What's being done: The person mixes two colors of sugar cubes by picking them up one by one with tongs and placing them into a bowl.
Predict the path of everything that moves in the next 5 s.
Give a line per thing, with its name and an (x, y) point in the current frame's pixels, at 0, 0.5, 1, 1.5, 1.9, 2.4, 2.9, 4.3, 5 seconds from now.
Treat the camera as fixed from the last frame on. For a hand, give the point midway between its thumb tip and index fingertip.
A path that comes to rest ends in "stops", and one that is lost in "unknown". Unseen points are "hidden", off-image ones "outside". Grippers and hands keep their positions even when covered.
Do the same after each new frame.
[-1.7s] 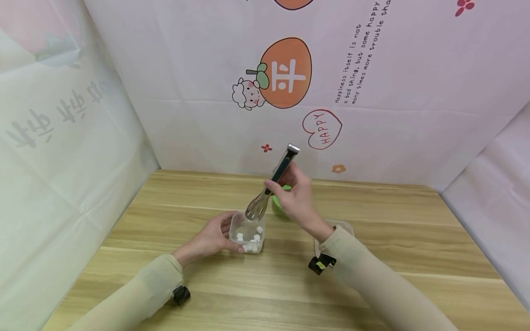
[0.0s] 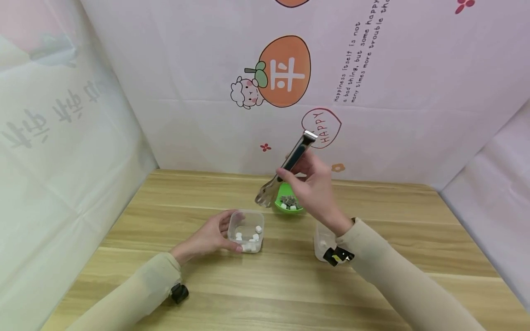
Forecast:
metal tongs with dark green grip: (285, 171) (261, 195) (250, 205) (245, 206) (248, 205) (251, 201) (253, 199) (301, 165) (297, 164)
white sugar cube: (238, 236) (238, 236) (238, 236) (241, 233) (243, 231) (243, 230) (244, 229) (283, 196) (280, 203)
right hand: (287, 166) (261, 194) (249, 202) (244, 203) (247, 203) (252, 199) (253, 198) (303, 159) (298, 159)

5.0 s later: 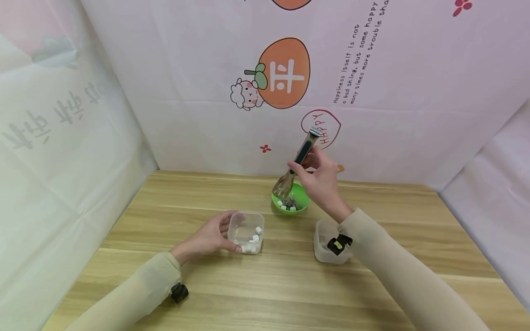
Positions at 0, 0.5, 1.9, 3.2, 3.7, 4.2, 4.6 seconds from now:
metal tongs with dark green grip: (296, 165) (261, 190) (253, 197) (262, 189) (286, 170) (309, 158) (312, 158)
white sugar cube: (252, 241) (252, 241) (247, 236) (249, 227) (266, 205) (289, 190) (297, 189)
right hand: (298, 160) (261, 188) (252, 195) (262, 184) (288, 164) (311, 151) (314, 152)

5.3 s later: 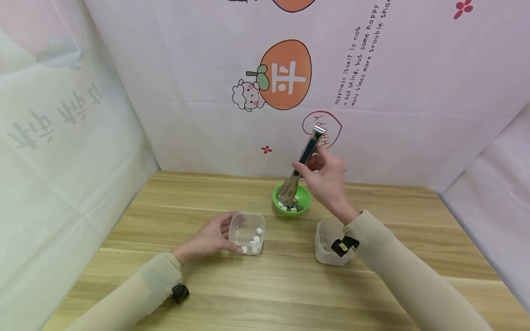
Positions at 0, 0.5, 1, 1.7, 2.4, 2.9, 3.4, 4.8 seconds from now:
metal tongs with dark green grip: (301, 165) (270, 187) (257, 201) (251, 207) (254, 198) (254, 203) (254, 201) (313, 166)
white sugar cube: (256, 239) (256, 239) hidden hidden hidden (248, 232) (248, 231) (293, 197)
right hand: (303, 160) (270, 183) (257, 200) (251, 206) (254, 196) (255, 200) (254, 198) (315, 159)

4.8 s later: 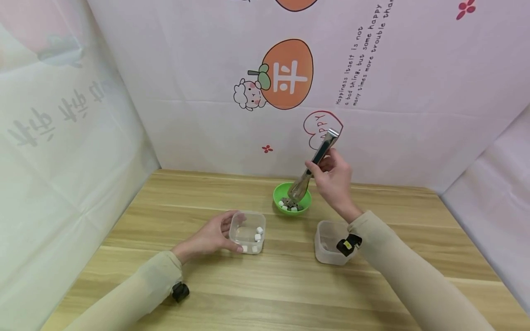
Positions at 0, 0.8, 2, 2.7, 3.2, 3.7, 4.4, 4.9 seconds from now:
metal tongs with dark green grip: (314, 165) (302, 169) (256, 206) (251, 207) (255, 204) (260, 200) (286, 179) (310, 167)
white sugar cube: (258, 237) (258, 237) hidden (247, 233) (249, 233) (250, 230) (264, 210) (288, 199)
right hand: (316, 159) (304, 164) (255, 204) (252, 203) (255, 202) (260, 198) (289, 172) (312, 161)

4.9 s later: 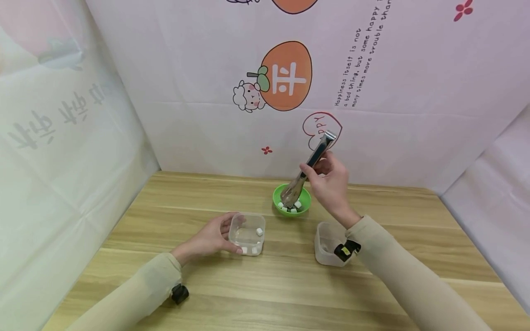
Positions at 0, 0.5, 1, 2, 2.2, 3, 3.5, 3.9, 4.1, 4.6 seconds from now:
metal tongs with dark green grip: (309, 168) (309, 165) (309, 164) (257, 207) (252, 212) (254, 204) stops
white sugar cube: (254, 251) (254, 251) (254, 251) (254, 251) (252, 247) (246, 234) stops
right hand: (311, 162) (312, 159) (311, 158) (257, 207) (252, 212) (253, 204) (255, 203) (255, 204) (254, 204) (258, 201)

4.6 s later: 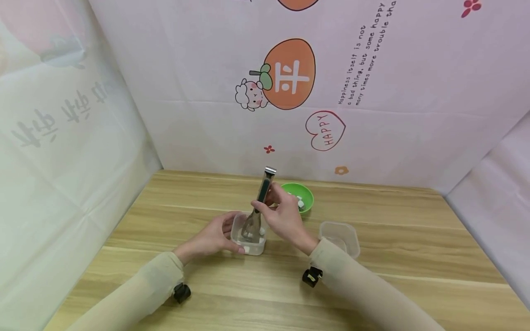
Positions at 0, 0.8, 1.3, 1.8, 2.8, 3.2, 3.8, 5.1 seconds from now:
metal tongs with dark green grip: (260, 202) (260, 202) (270, 189) (302, 169) (319, 165) (306, 166) (268, 193) (252, 209)
white sugar cube: (249, 233) (250, 231) (251, 223) (280, 201) (303, 194) (303, 201) stops
right hand: (260, 200) (260, 200) (272, 184) (304, 162) (320, 159) (307, 160) (267, 192) (251, 205)

